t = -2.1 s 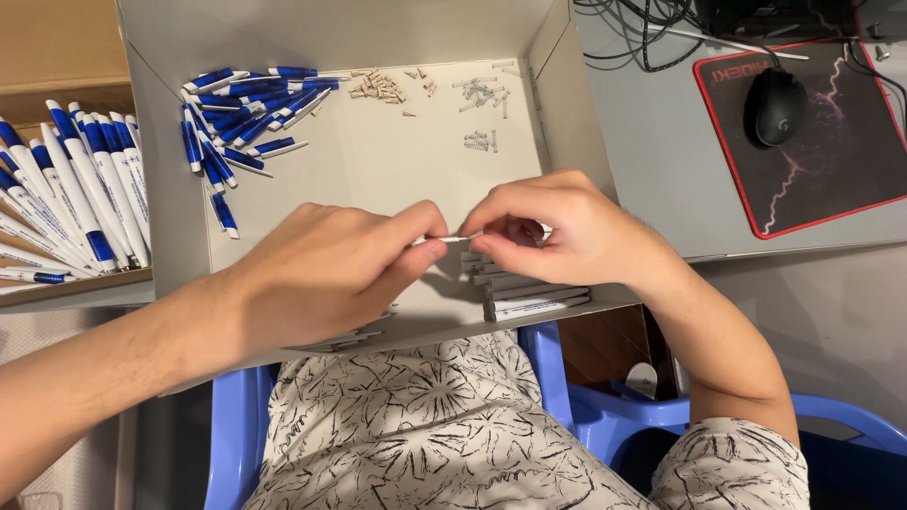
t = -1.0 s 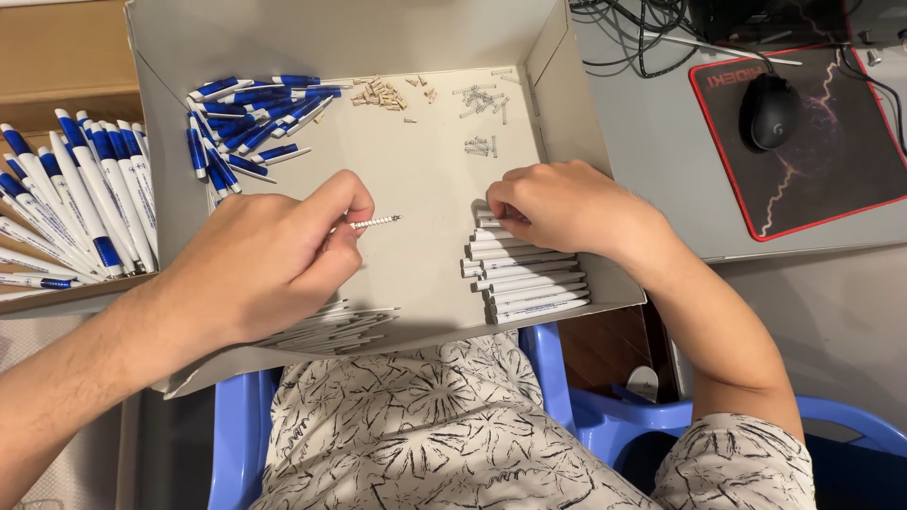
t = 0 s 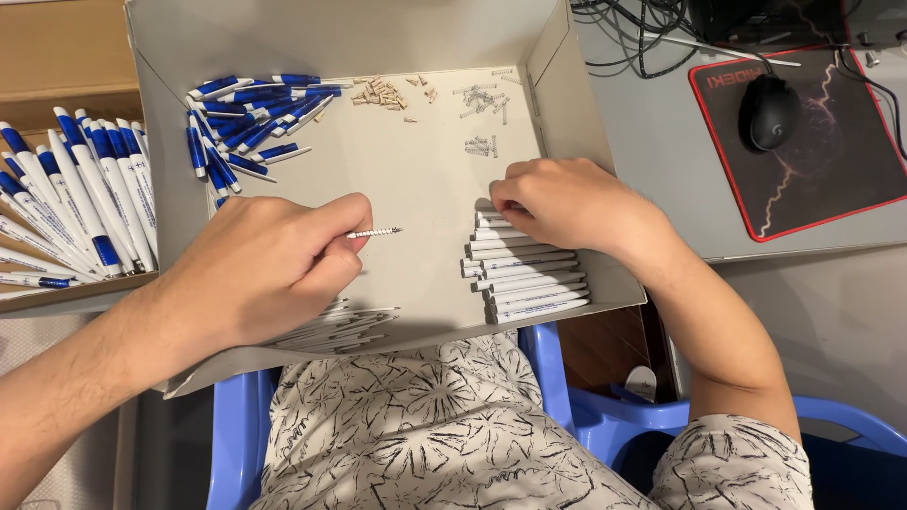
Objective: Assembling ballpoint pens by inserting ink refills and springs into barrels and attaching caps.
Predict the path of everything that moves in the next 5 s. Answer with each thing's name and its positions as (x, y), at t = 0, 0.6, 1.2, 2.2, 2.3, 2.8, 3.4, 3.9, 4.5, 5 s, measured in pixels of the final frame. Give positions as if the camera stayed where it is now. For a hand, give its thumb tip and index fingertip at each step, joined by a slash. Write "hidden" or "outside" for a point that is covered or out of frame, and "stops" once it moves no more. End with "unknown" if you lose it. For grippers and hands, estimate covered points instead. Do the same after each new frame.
thin white ink refill: (353, 235) (353, 235) (361, 216) (409, 230) (413, 230) hidden hidden hidden hidden hidden
small metal spring: (378, 232) (390, 229) (384, 213) hidden hidden hidden hidden hidden hidden hidden
white pen barrel: hidden (499, 195) (480, 214) (473, 230) (471, 230) (492, 187) (487, 182) (485, 186) (485, 187) (479, 196)
small beige click piece: hidden hidden hidden hidden hidden hidden hidden hidden (455, 137) (463, 179)
left hand: (329, 246)/(327, 258) (361, 234)/(353, 242) (347, 222)/(345, 213) (368, 227)/(359, 236) (376, 237)/(373, 232) (383, 151)/(372, 88) (405, 114)/(410, 107) (407, 115)/(406, 120) (450, 138)/(458, 141) (458, 182)/(464, 181)
right hand: (512, 206)/(518, 220) (525, 199)/(522, 209) (494, 223)/(489, 213) (476, 235)/(473, 227) (473, 235)/(456, 216) (493, 195)/(490, 183) (493, 195)/(493, 182) (493, 199)/(494, 187) (494, 202)/(495, 188) (489, 213)/(486, 197)

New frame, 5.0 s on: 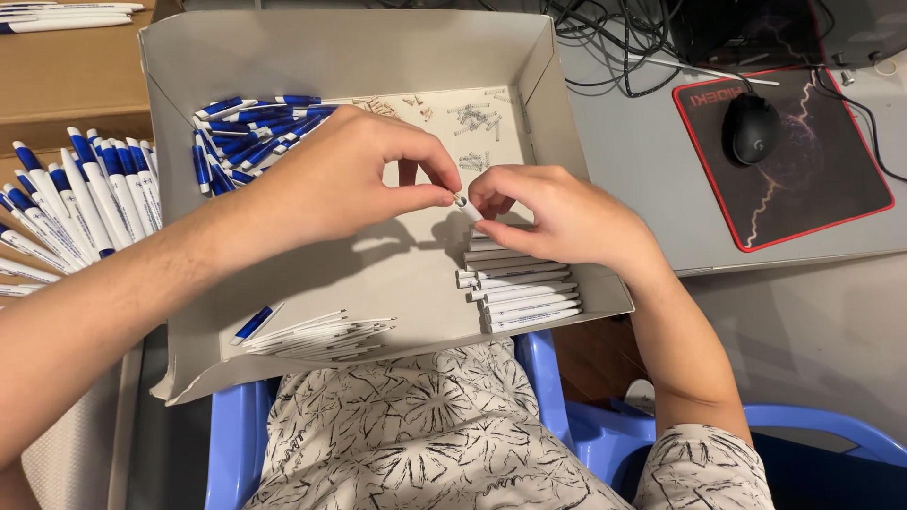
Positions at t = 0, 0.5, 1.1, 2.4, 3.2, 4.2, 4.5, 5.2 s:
white pen barrel: (472, 211) (472, 214) (474, 216) (471, 217) (469, 219) (466, 222) (464, 226) (442, 268)
blue and white pen cap: (280, 170) (280, 170) (280, 170) (278, 170) (321, 154) (411, 213) (395, 225) (366, 289)
left hand: (451, 197)/(457, 197) (452, 201)/(455, 199) (452, 207)/(456, 204) (255, 159)/(254, 174) (324, 175)/(317, 151) (406, 217)/(392, 209) (402, 231)/(396, 219) (376, 293)/(365, 286)
right hand: (481, 227)/(479, 212) (481, 227)/(479, 214) (481, 229)/(479, 215) (479, 229)/(480, 217) (480, 228)/(472, 215) (476, 224)/(464, 221) (473, 224)/(452, 223) (452, 277)/(417, 265)

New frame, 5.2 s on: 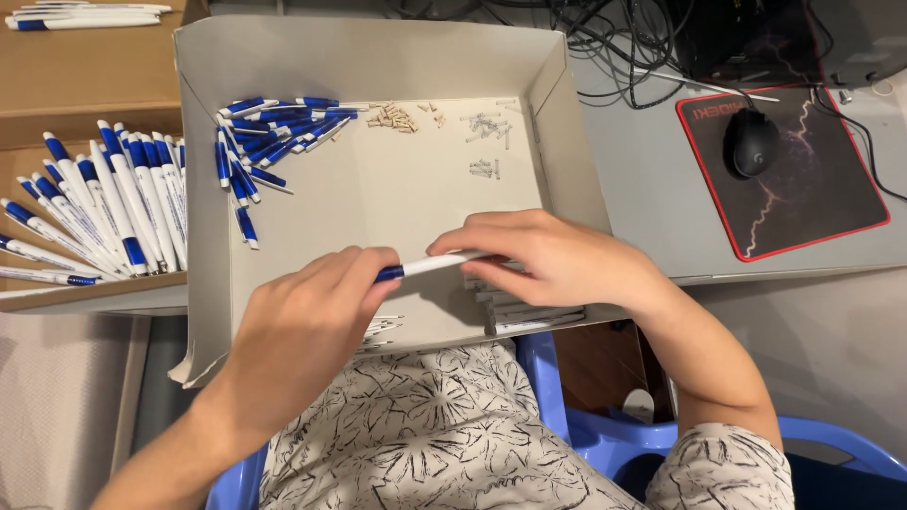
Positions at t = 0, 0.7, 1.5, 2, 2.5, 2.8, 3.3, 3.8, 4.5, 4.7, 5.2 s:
white pen barrel: (456, 259) (458, 256) (477, 277) (455, 263) (449, 247) (451, 250) (453, 250) (459, 259) stops
blue and white pen cap: (385, 273) (394, 271) (428, 283) (411, 276) (394, 269) (384, 264) (384, 264) (382, 287) (381, 272) stops
left hand: (392, 281)/(381, 275) (405, 283)/(405, 276) (442, 297)/(424, 284) (434, 276)/(439, 262) (380, 260)/(378, 271) (399, 276)/(397, 257) (401, 283)/(403, 246) (378, 300)/(369, 275) (375, 283)/(372, 270) stops
right hand: (465, 267)/(432, 256) (472, 262)/(446, 247) (462, 263)/(458, 282) (473, 236)/(456, 227) (496, 247)/(496, 252) (502, 247)/(506, 256) (503, 250)/(498, 248) (510, 246)/(496, 245) (509, 249)/(510, 255) (507, 254)/(499, 241) (505, 256)/(504, 257)

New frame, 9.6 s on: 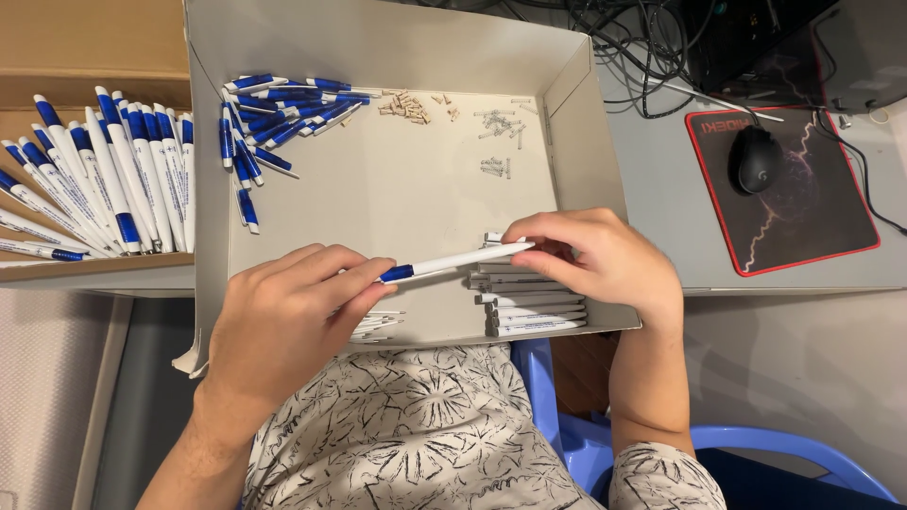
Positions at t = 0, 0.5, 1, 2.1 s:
right hand: (518, 260)/(510, 247) (520, 260)/(512, 248) (522, 258)/(521, 264) (521, 262)/(513, 250)

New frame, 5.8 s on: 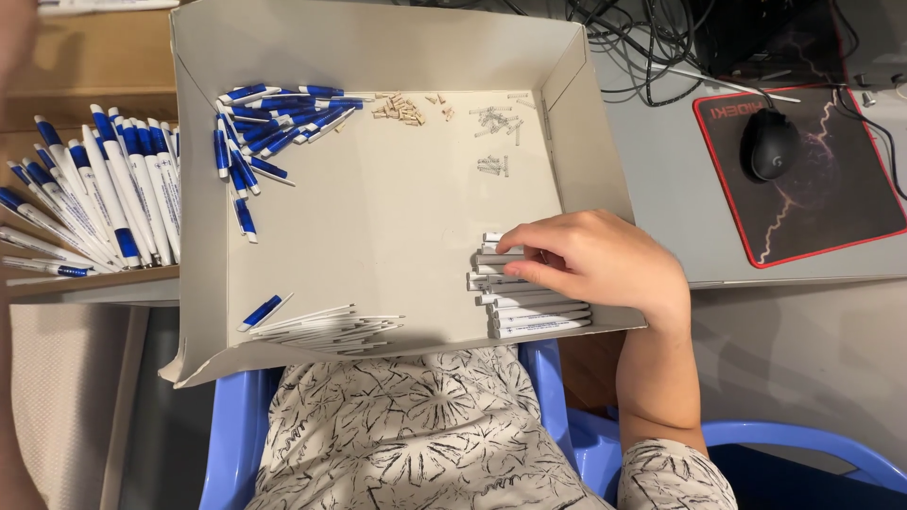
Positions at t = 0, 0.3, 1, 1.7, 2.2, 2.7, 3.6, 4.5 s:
thin white ink refill: hidden hidden hidden hidden (351, 277) (352, 273) (358, 265) (365, 252)
right hand: (512, 262)/(508, 258) (514, 266)/(509, 258) (530, 253)/(527, 250) (523, 261)/(527, 254) (517, 210)/(507, 191) (527, 177)/(521, 158) (542, 183)/(531, 178) (466, 235)/(459, 234)

